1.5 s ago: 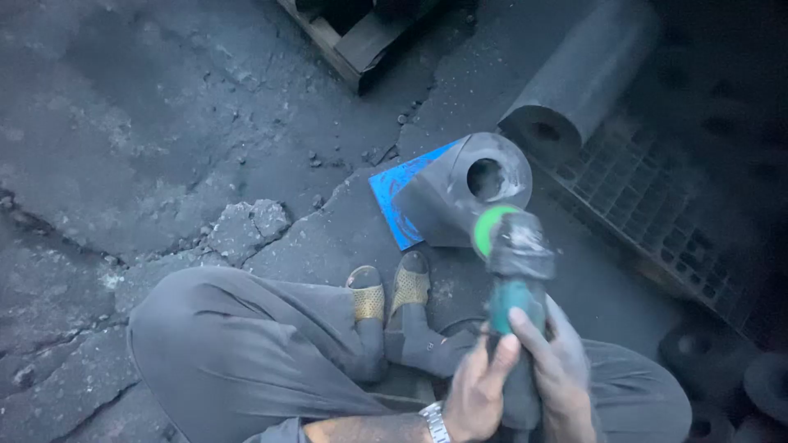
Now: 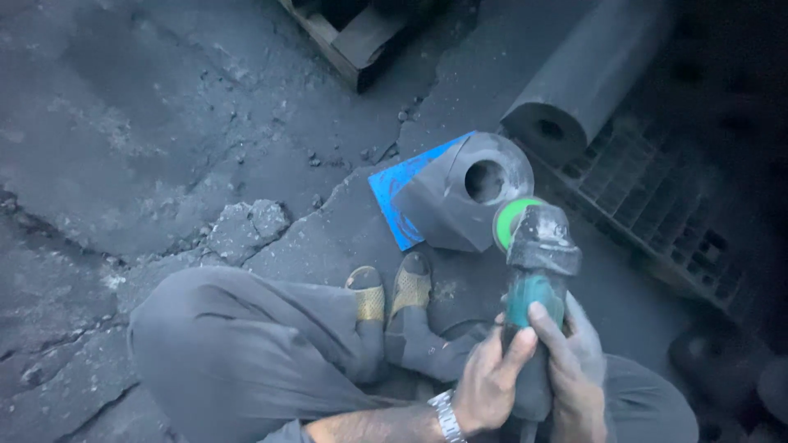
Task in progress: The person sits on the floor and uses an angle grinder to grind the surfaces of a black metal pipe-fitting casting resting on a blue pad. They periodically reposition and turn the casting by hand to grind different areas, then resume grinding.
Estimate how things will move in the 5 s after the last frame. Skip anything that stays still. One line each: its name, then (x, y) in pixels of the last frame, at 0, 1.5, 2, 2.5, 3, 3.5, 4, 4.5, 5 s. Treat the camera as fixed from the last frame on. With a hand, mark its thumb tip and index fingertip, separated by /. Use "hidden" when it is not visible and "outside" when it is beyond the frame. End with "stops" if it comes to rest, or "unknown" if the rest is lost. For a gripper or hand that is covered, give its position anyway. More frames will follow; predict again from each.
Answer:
teal angle grinder with green disc: (537, 290) (529, 311) (523, 308) (513, 297) (523, 297) (538, 301) (540, 286) (566, 313) (521, 323)
left hand: (525, 339)/(525, 320) (519, 355)/(520, 332) (511, 349)/(520, 327) (504, 340)/(520, 329) (509, 338)/(523, 321) (522, 342)/(530, 332) (525, 325)/(528, 316) (554, 355)/(537, 326) (510, 377)/(503, 341)
right hand: (535, 305)/(524, 296) (524, 326)/(521, 305) (516, 325)/(511, 305) (508, 315)/(507, 292) (517, 314)/(517, 291) (531, 313)/(524, 300) (536, 297)/(529, 284) (568, 326)/(554, 305) (520, 329)/(510, 317)

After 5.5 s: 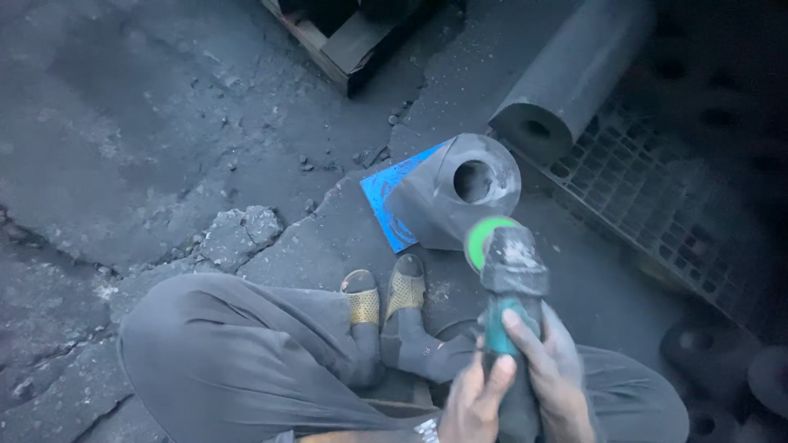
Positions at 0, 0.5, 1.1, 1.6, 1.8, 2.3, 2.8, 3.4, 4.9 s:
teal angle grinder with green disc: (513, 314) (506, 294) (524, 295) (530, 295) (510, 297) (549, 307) (516, 312) (567, 298) (545, 304)
left hand: (502, 372)/(489, 336) (498, 338)/(509, 316) (513, 339)/(519, 320) (517, 339)/(520, 319) (503, 342)/(513, 322) (542, 354)/(541, 331) (513, 362)/(518, 328) (547, 344)/(524, 327) (519, 349)/(508, 354)
right hand: (509, 315)/(500, 315) (503, 296)/(496, 292) (525, 292)/(513, 288) (532, 292)/(521, 285) (509, 297)/(500, 287) (552, 308)/(536, 302) (513, 315)/(509, 300) (580, 295)/(554, 287) (549, 311)/(535, 293)

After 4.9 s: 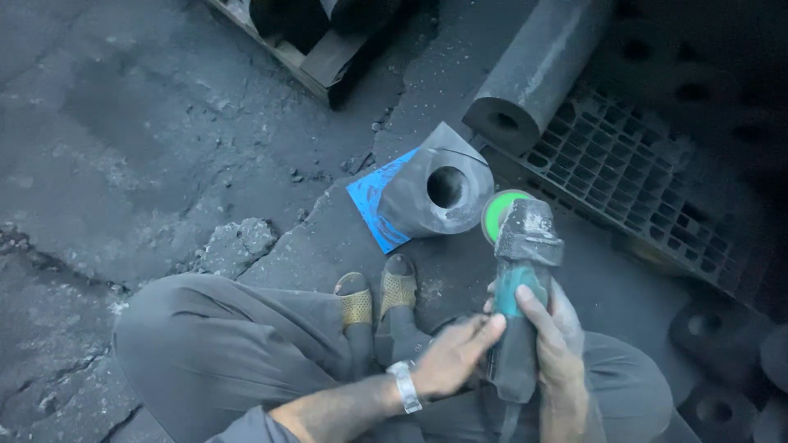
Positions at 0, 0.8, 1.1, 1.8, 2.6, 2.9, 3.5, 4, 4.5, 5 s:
teal angle grinder with green disc: (521, 283) (498, 273) (495, 280) (482, 286) (505, 296) (487, 294) (483, 290) (499, 286) (530, 285) (560, 315)
left hand: (497, 326)/(493, 336) (480, 311)/(490, 300) (474, 317)/(490, 303) (469, 328)/(484, 310) (485, 331)/(490, 305) (476, 332)/(484, 306) (470, 326)/(480, 300) (475, 322)/(483, 299) (500, 315)/(482, 312) (451, 228)/(454, 196)
right hand: (522, 288)/(512, 274) (495, 275)/(486, 270) (492, 284)/(486, 275) (477, 294)/(474, 279) (505, 304)/(498, 290) (482, 306)/(479, 292) (479, 298)/(475, 285) (497, 291)/(489, 282) (535, 291)/(520, 282) (567, 321)/(549, 297)

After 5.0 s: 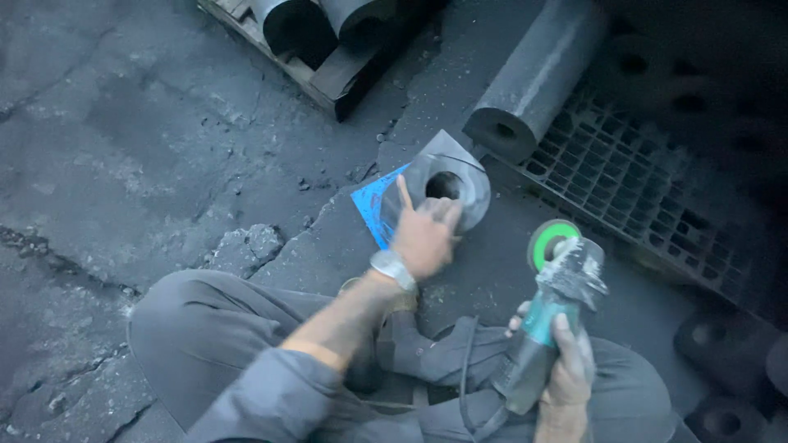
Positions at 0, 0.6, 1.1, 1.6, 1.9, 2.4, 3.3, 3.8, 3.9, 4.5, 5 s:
teal angle grinder with green disc: (554, 313) (501, 309) (476, 301) (455, 296) (479, 308) (482, 311) (501, 298) (546, 329) (544, 332) (522, 326) (511, 291)
black casting with round bore: (437, 187) (434, 200) (429, 199) (429, 199) (429, 199) (429, 199) (429, 199) (438, 198) (433, 199) (436, 204) (435, 196)
left hand: (448, 229)/(451, 198) (410, 240)/(416, 211) (467, 353)/(475, 349) (455, 352)/(457, 321) (466, 368)/(466, 362) (471, 373)/(470, 363) (482, 355)/(475, 355) (461, 253)/(431, 206) (449, 244)/(444, 204) (396, 216)/(424, 216) (502, 338)/(488, 351)
right hand: (560, 318)/(543, 296) (495, 311)/(491, 298) (463, 303)/(470, 293) (443, 302)/(452, 287) (467, 313)/(471, 304) (469, 313)/(474, 303) (498, 297)/(495, 292) (546, 338)/(531, 318) (539, 344)/(525, 320) (516, 331)/(511, 315) (498, 290)/(501, 281)

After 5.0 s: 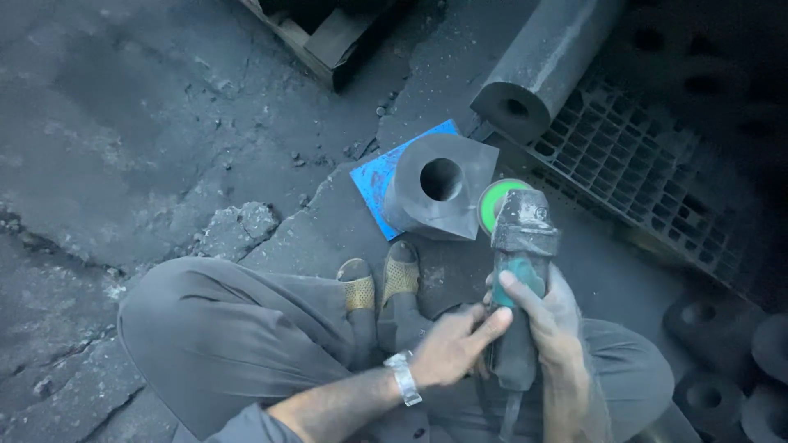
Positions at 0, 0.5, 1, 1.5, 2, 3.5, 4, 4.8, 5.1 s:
teal angle grinder with green disc: (520, 276) (495, 279) (501, 289) (503, 295) (482, 287) (499, 288) (503, 277) (517, 278) (550, 305)
left hand: (509, 325)/(492, 336) (490, 332)/(491, 326) (487, 338)/(491, 327) (489, 345)/(492, 328) (475, 336)/(483, 318) (486, 338)/(492, 322) (495, 326)/(496, 319) (512, 326)/(512, 316) (539, 360)/(525, 338)
right hand: (507, 275)/(508, 265) (476, 283)/(485, 273) (484, 286)/(489, 281) (487, 294)/(494, 286) (467, 290)/(475, 284) (485, 289)/(489, 280) (489, 274)/(492, 269) (504, 278)/(507, 270) (568, 301)/(533, 289)

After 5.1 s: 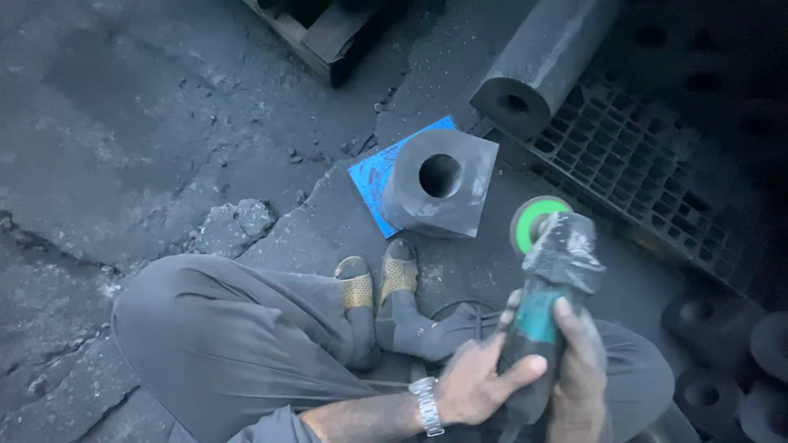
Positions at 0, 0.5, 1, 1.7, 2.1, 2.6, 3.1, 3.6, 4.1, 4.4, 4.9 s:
teal angle grinder with green disc: (545, 306) (498, 307) (489, 300) (495, 303) (489, 294) (475, 295) (460, 292) (459, 286) (469, 286) (477, 294) (503, 295)
left hand: (535, 362)/(519, 339) (485, 341)/(499, 332) (478, 335)/(495, 321) (479, 341)/(493, 342) (473, 331)/(494, 328) (465, 332)/(486, 325) (453, 328)/(480, 320) (450, 323)/(477, 311) (455, 324)/(479, 321) (470, 332)/(489, 318) (492, 330)/(503, 322)
right hand: (563, 303)/(528, 290) (501, 301)/(487, 291) (487, 294)/(474, 291) (495, 296)/(484, 289) (489, 288)/(477, 282) (473, 291)/(460, 290) (455, 285)/(450, 284) (453, 282)/(449, 280) (464, 280)/(457, 273) (472, 291)/(467, 286) (503, 288)/(487, 286)

